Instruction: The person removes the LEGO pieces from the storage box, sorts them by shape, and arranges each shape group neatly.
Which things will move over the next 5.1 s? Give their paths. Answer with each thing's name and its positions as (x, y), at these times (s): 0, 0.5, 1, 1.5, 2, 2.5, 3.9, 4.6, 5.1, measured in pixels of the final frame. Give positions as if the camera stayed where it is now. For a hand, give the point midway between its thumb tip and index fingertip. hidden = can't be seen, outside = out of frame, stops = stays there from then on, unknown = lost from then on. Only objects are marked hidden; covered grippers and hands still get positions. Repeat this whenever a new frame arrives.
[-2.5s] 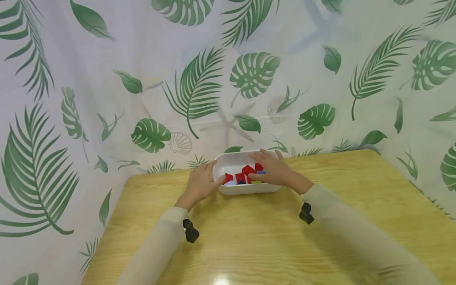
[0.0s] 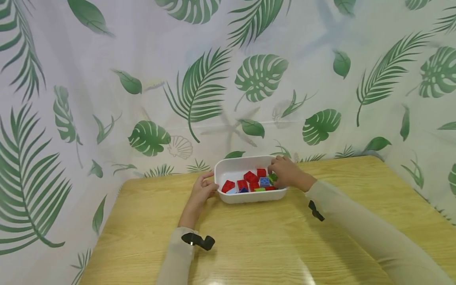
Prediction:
lime green square brick: (273, 178) (273, 177) (272, 170) (266, 170) (245, 196) (234, 212) (232, 215) stops
right hand: (276, 177) (274, 176) (275, 170) (269, 170) (250, 193) (239, 207) (237, 210) (252, 183) (273, 172)

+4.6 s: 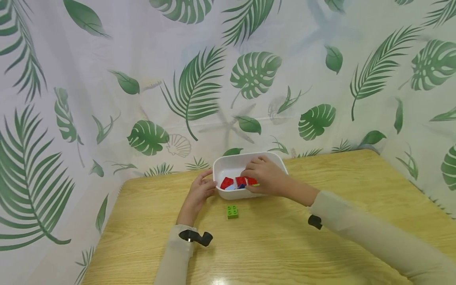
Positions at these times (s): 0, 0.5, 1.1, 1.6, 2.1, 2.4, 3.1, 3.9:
light blue square brick: (277, 179) (277, 179) (277, 179) (276, 178) (274, 177) (272, 173) (266, 170) (257, 203)
right hand: (250, 179) (270, 168) (278, 172) (278, 175) (276, 175) (274, 172) (268, 168) (257, 199)

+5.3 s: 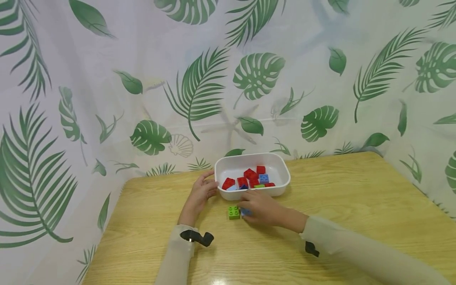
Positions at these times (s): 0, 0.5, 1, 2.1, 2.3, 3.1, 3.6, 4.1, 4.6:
right hand: (246, 206) (246, 206) (246, 204) (267, 173) stops

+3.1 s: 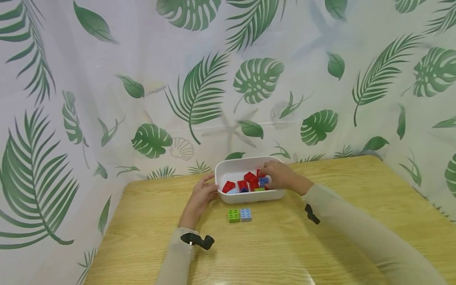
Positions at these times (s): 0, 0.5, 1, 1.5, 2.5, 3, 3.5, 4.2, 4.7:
light blue square brick: (264, 181) (264, 180) (264, 180) (265, 180) (269, 177) (262, 193) (262, 210) (263, 213) (259, 212)
right hand: (266, 178) (265, 178) (266, 179) (265, 177) (274, 176) (269, 190) (268, 204) (269, 208) (267, 209)

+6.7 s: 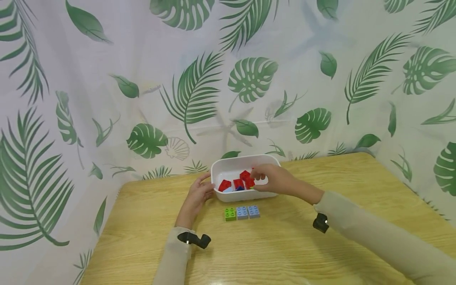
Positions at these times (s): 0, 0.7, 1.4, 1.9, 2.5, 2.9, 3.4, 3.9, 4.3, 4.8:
lime green square brick: (254, 187) (254, 187) (251, 186) (253, 185) (253, 185) (257, 177) (268, 187) (270, 200) (270, 203) (269, 204)
right hand: (258, 181) (260, 181) (258, 179) (258, 178) (259, 177) (262, 171) (273, 179) (274, 190) (274, 192) (274, 194)

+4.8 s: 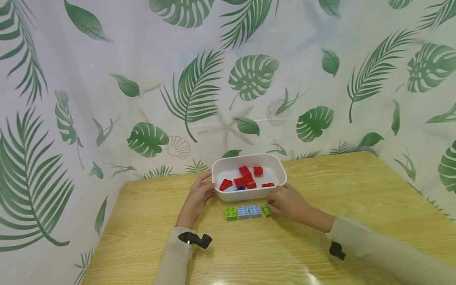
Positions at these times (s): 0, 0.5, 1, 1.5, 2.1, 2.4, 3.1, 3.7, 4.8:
right hand: (273, 199) (271, 199) (271, 198) (268, 188) (252, 180) (249, 181) (243, 184) (243, 184) (241, 181)

